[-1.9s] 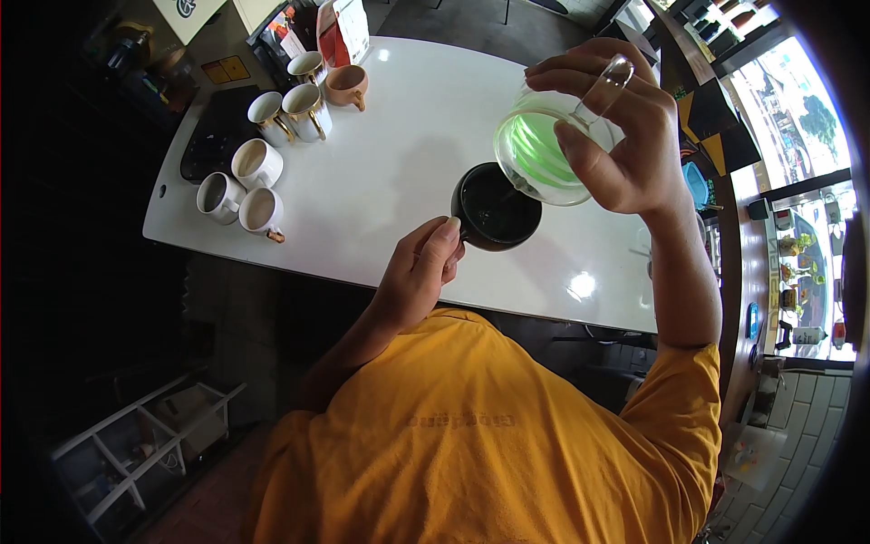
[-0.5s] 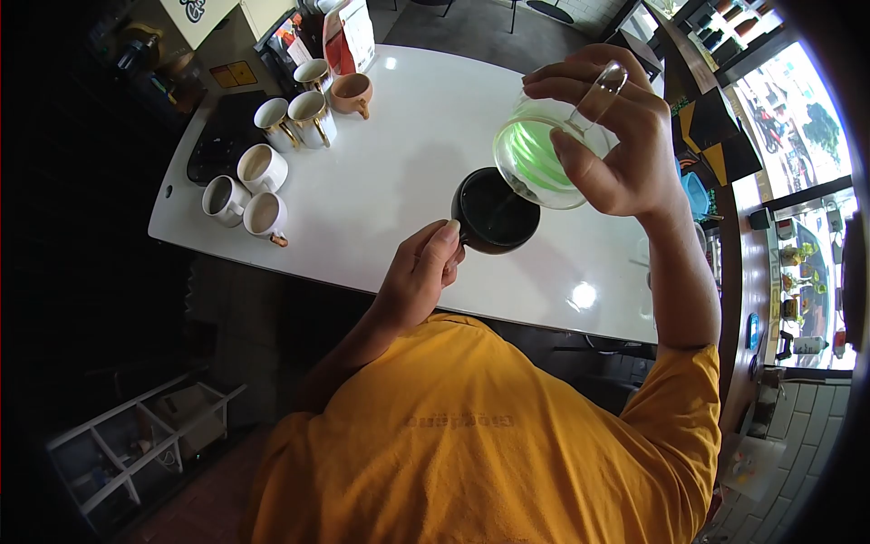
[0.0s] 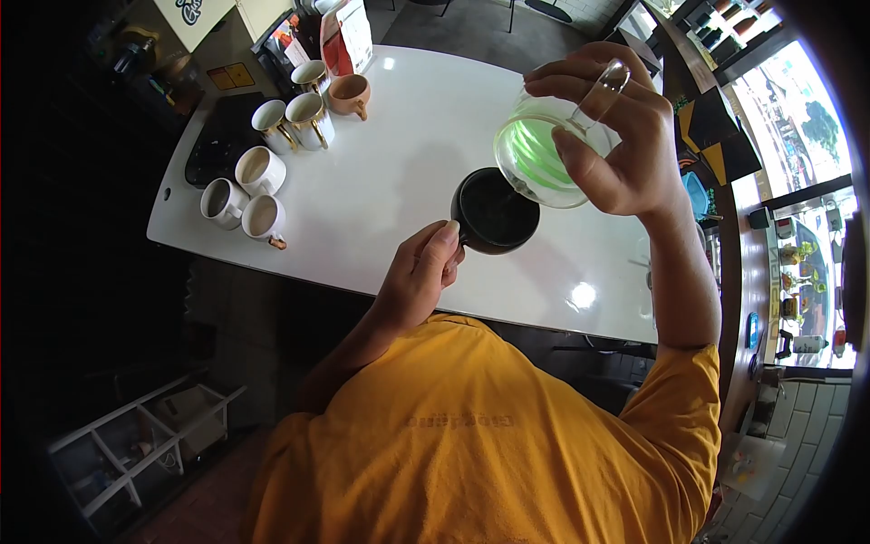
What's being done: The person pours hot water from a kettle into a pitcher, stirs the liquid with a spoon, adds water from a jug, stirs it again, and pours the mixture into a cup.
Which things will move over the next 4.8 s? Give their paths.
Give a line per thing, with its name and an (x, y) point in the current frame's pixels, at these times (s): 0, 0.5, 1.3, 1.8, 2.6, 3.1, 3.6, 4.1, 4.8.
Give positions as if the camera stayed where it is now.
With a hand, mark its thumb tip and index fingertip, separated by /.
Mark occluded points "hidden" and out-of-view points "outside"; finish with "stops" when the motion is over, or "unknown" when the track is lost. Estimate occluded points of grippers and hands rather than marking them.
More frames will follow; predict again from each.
clear glass pitcher: (556, 143) (557, 146) (563, 162) (560, 163) (571, 166) (573, 169) (574, 174) (566, 167) (559, 157)
dark green cup: (496, 211) (498, 216) (500, 225) (503, 226) (508, 228) (508, 231) (509, 233) (504, 231) (501, 224)
right hand: (574, 140)/(546, 89) (575, 143)/(547, 92) (580, 162)/(555, 109) (578, 161)/(551, 109) (590, 165)/(563, 112) (593, 172)/(571, 127) (592, 179)/(568, 130) (580, 174)/(557, 123) (572, 167)/(545, 111)

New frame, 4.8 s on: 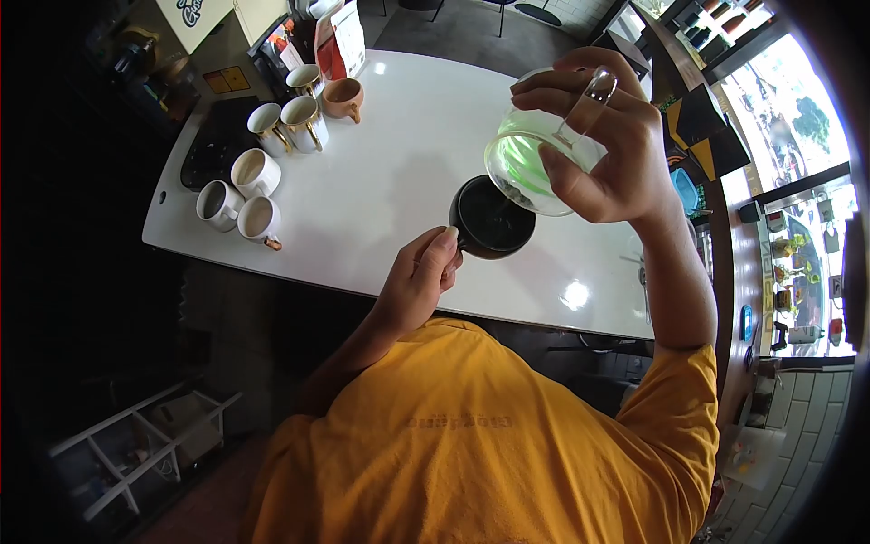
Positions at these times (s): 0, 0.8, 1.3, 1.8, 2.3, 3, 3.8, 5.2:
clear glass pitcher: (546, 147) (538, 141) (536, 137) (544, 136) (543, 137) (533, 135) (538, 130) (555, 146)
right hand: (559, 155)/(532, 104) (552, 149)/(523, 98) (545, 145)/(525, 101) (554, 146)/(528, 95) (554, 149)/(527, 96) (541, 148)/(520, 99) (547, 152)/(520, 101) (568, 180)/(537, 127)

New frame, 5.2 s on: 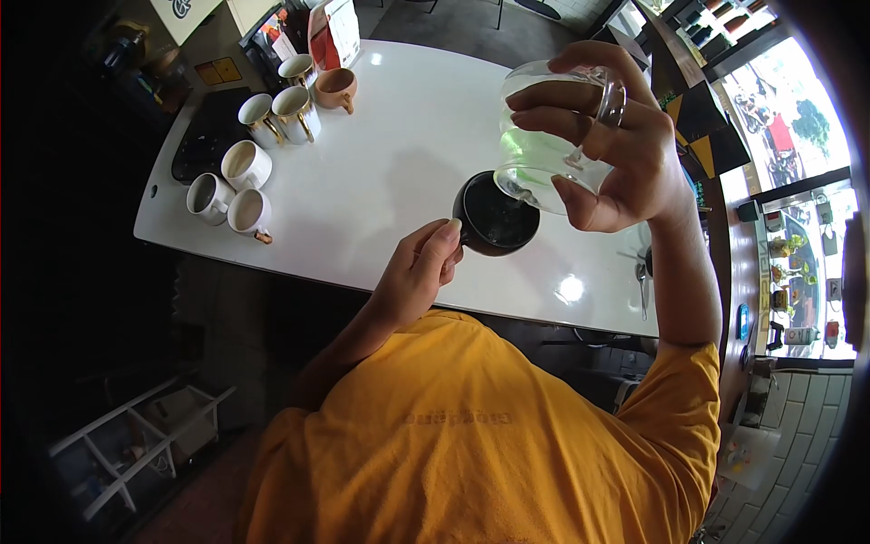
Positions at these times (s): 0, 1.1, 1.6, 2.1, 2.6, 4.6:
clear glass pitcher: (556, 137) (558, 124) (548, 116) (543, 116) (546, 119) (562, 128)
dark green cup: (496, 214) (497, 206) (491, 200) (488, 199) (485, 198) hidden
right hand: (570, 174)/(537, 117) (568, 163)/(532, 109) (553, 165)/(519, 106) (550, 178)/(515, 117) (559, 181)/(519, 123) (576, 196)/(542, 138)

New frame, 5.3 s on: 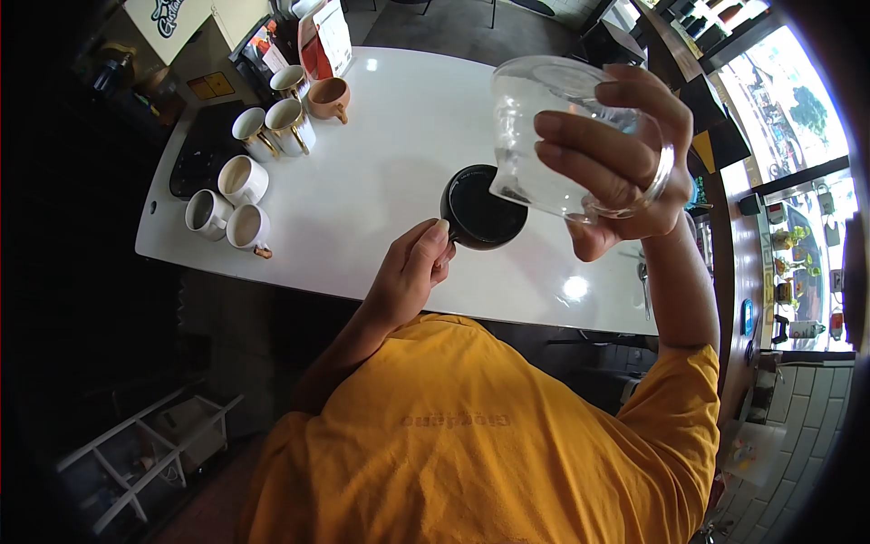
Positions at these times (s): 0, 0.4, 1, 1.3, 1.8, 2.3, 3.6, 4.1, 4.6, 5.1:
clear glass pitcher: (570, 137) (567, 147) (588, 158) (610, 205) (597, 253) (603, 261) (612, 249) (611, 247) (614, 252) (615, 256)
dark green cup: (484, 207) (485, 209) (489, 213) (485, 216) (483, 207) (488, 203) (502, 194) stops
left hand: (436, 224)/(432, 259) (439, 225)/(433, 262) (445, 227)/(438, 260) (449, 231)/(446, 258) (452, 218)/(449, 236) (460, 209)/(453, 224) (480, 198)/(474, 217) (482, 198)/(479, 218) (486, 216)/(478, 218) (479, 229)/(471, 212)
right hand: (573, 217)/(540, 151) (570, 228)/(541, 156) (615, 186)/(613, 129) (639, 209)/(633, 182) (622, 258)/(621, 240) (624, 269)/(625, 250) (636, 255)/(634, 243) (637, 253)/(633, 246) (643, 264)/(638, 251) (643, 271)/(632, 268)

